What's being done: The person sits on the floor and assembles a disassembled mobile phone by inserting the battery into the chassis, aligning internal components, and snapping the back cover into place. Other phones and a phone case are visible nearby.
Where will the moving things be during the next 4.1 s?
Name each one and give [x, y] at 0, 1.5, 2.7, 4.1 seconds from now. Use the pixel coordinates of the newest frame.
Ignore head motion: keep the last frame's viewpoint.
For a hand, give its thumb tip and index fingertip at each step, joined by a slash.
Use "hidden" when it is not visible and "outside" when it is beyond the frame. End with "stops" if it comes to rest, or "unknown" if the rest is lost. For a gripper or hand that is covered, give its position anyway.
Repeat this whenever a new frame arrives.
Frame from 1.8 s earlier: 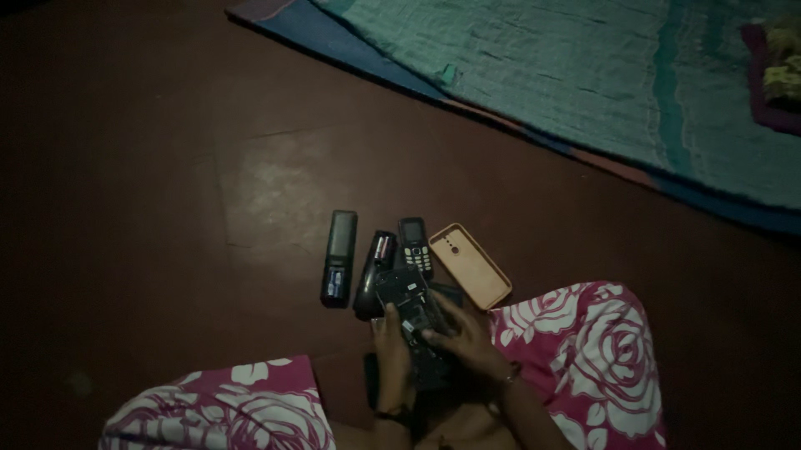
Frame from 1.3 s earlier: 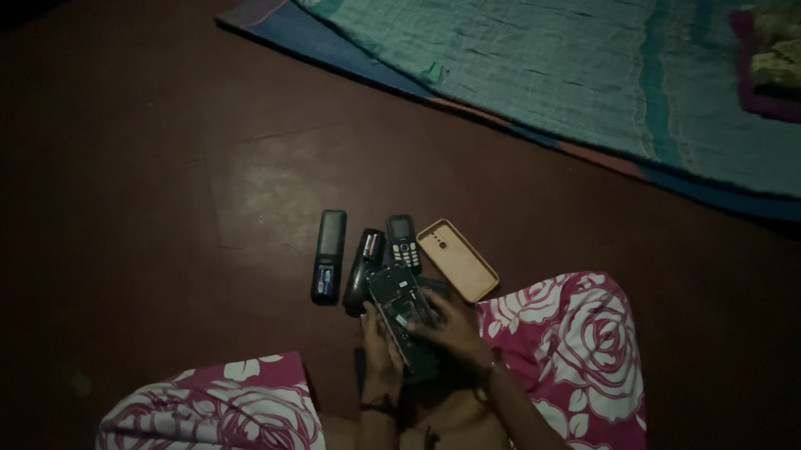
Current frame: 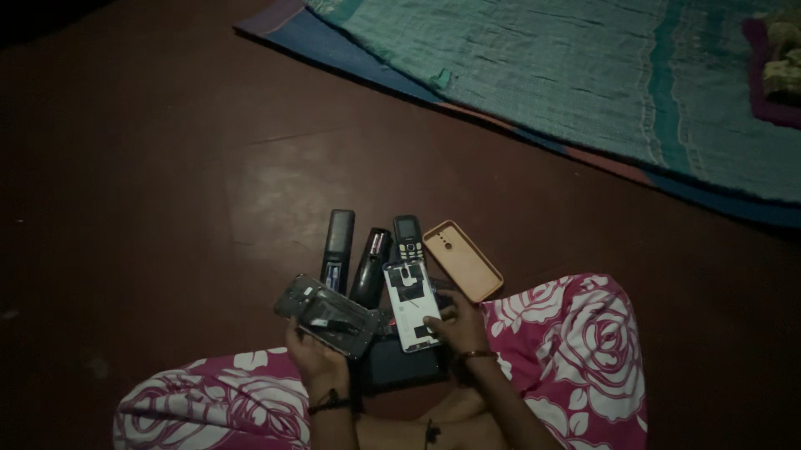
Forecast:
black smartphone chassis: [328, 316] hidden [359, 305] [359, 305]
phone back cover with white and black interior: [412, 305] [416, 309] [415, 335] [402, 343]
left hand: [294, 317]/[307, 302] [394, 295]/[388, 276] [379, 297]/[417, 287] [357, 306]/[406, 295]
right hand: [427, 321]/[441, 294] [427, 304]/[431, 299] [424, 320]/[424, 314] [415, 334]/[414, 318]

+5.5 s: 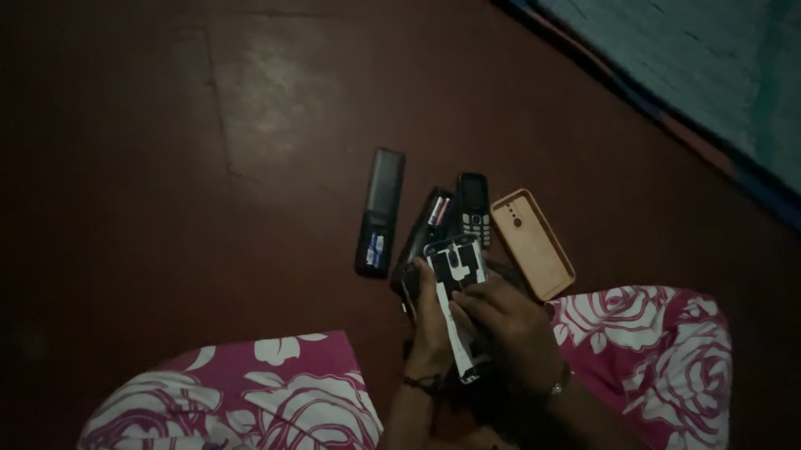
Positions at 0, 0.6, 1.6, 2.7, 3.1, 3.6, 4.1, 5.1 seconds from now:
left hand: [414, 261]/[471, 272] [403, 264]/[460, 259] [404, 265]/[466, 259] [408, 263]/[465, 266] [410, 263]/[470, 272] [404, 266]/[466, 268] [414, 263]/[472, 274] [408, 265]/[467, 267]
right hand: [461, 313]/[459, 297] [471, 304]/[462, 288] [488, 280]/[490, 274] [458, 312]/[464, 294] [455, 304]/[449, 291] [453, 314]/[454, 297] [453, 312]/[457, 303] [461, 296]/[455, 281]

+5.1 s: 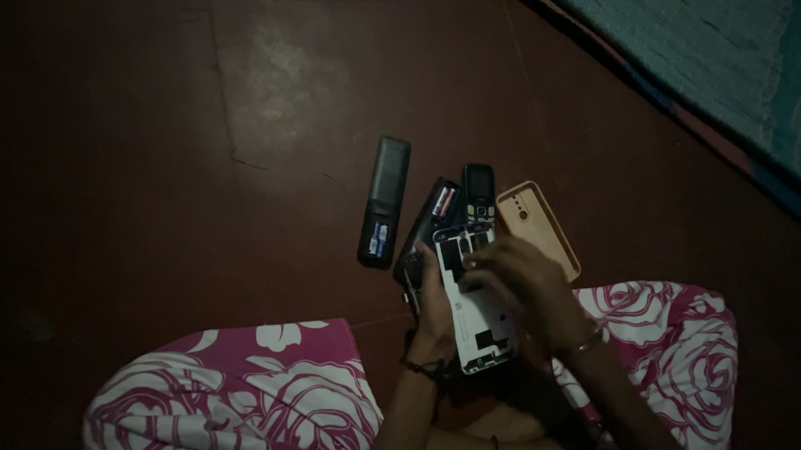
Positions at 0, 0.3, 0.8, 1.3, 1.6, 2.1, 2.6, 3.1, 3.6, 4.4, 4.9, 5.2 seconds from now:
small thin pin tool: hidden hidden hidden [504, 242] [520, 242] [502, 261] [485, 280] [468, 299] [468, 305] [466, 297] hidden hidden
left hand: [416, 247]/[475, 251] [416, 249]/[472, 252] [433, 249]/[482, 264] [425, 244]/[492, 250] [418, 246]/[497, 252] [405, 250]/[483, 244] [404, 248]/[479, 240] [408, 246]/[475, 242] [412, 245]/[481, 244] [407, 246]/[475, 239] stops
right hand: [470, 279]/[465, 264] [466, 292]/[462, 277] [482, 261]/[488, 247] [518, 257]/[510, 247] [535, 267]/[530, 246] [521, 292]/[518, 260] [524, 305]/[517, 279] [485, 312]/[487, 299] [471, 321]/[483, 301] [479, 306]/[482, 296] [467, 309]/[469, 297] [468, 301]/[470, 292]

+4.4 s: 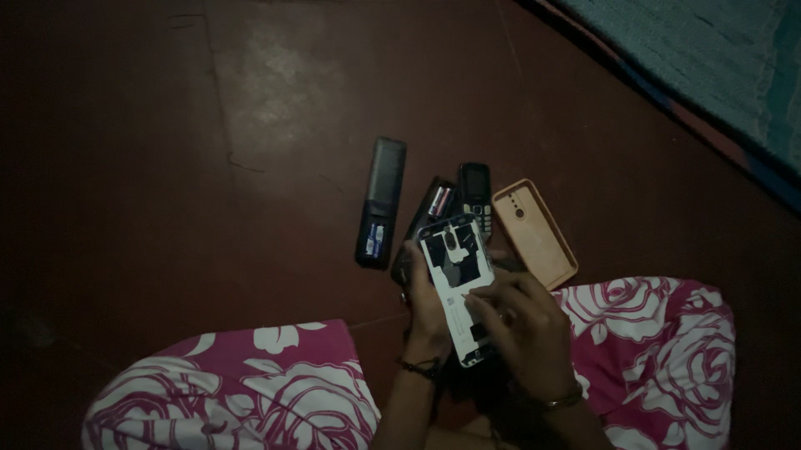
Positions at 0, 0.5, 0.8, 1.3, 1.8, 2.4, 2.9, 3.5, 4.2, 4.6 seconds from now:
right hand: [476, 303]/[479, 293] [464, 306]/[466, 294] [465, 298]/[467, 289] [463, 300]/[469, 288] [464, 300]/[469, 289] [475, 289]/[478, 283] [466, 297]/[465, 284] [464, 302]/[464, 290] [474, 295]/[477, 279] [464, 298]/[463, 283]

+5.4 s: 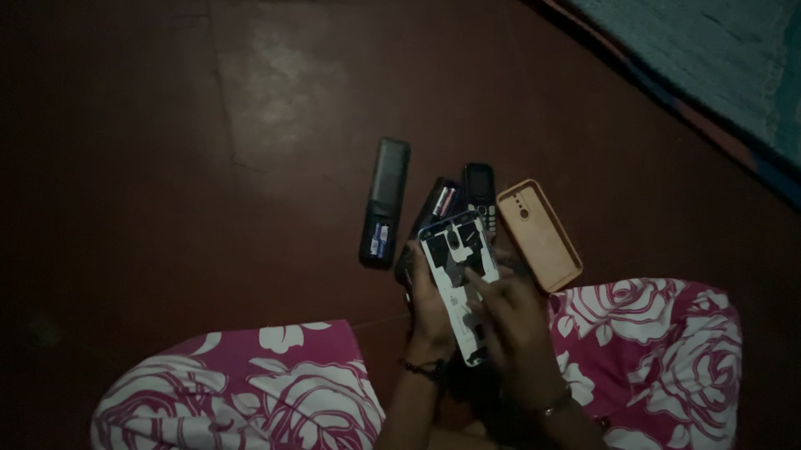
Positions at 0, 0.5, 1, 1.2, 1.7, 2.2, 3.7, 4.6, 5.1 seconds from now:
phone back cover with white and black interior: [464, 288] [460, 288] [460, 288] [459, 286] [456, 287] [457, 286] [449, 283] stops
small thin pin tool: hidden hidden hidden hidden hidden hidden [493, 338] [488, 327] [458, 338]
left hand: [407, 245]/[472, 244] [402, 247]/[468, 239] [404, 243]/[479, 238] [401, 243]/[474, 236] [395, 246]/[473, 237] [392, 245]/[471, 236] [382, 246]/[460, 234] stops
right hand: [475, 308]/[467, 269] [482, 311]/[450, 282] [496, 320]/[470, 280] [520, 312]/[499, 282] [534, 305]/[497, 280] [546, 315]/[516, 281] [507, 347]/[504, 338] [511, 338]/[500, 323] [475, 340]/[469, 331]

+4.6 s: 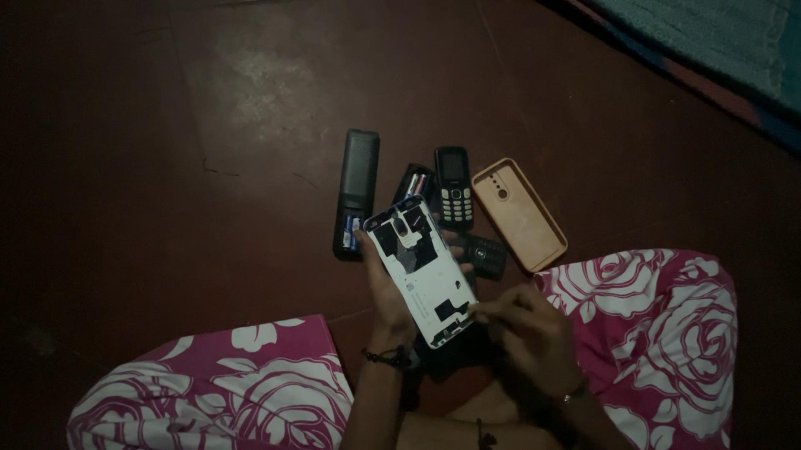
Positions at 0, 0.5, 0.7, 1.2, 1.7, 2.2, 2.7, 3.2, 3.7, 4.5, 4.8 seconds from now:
phone back cover with white and black interior: [421, 271] [422, 271] [425, 272] [424, 273] [413, 252] [416, 252] [413, 253] [413, 254] [407, 256] [405, 265] [410, 275]
small thin pin tool: [468, 312] [433, 324] hidden hidden hidden hidden hidden hidden hidden hidden hidden
left hand: [354, 240]/[432, 222] [356, 239]/[435, 222] [359, 239]/[437, 226] [358, 241]/[432, 226] [342, 259]/[395, 204] [335, 260]/[381, 207] [327, 261]/[380, 205] [326, 261]/[379, 202] [321, 255]/[376, 204] [350, 224]/[405, 215] [410, 233]/[427, 221]
right hand: [492, 322]/[480, 307] [450, 326]/[445, 318] [443, 312]/[443, 301] [436, 290]/[438, 286] [474, 280]/[478, 272] [477, 274]/[478, 265] [501, 259]/[501, 243] [424, 351]/[441, 308] [424, 348]/[443, 310] [503, 288]/[465, 291] [457, 322]/[464, 271]

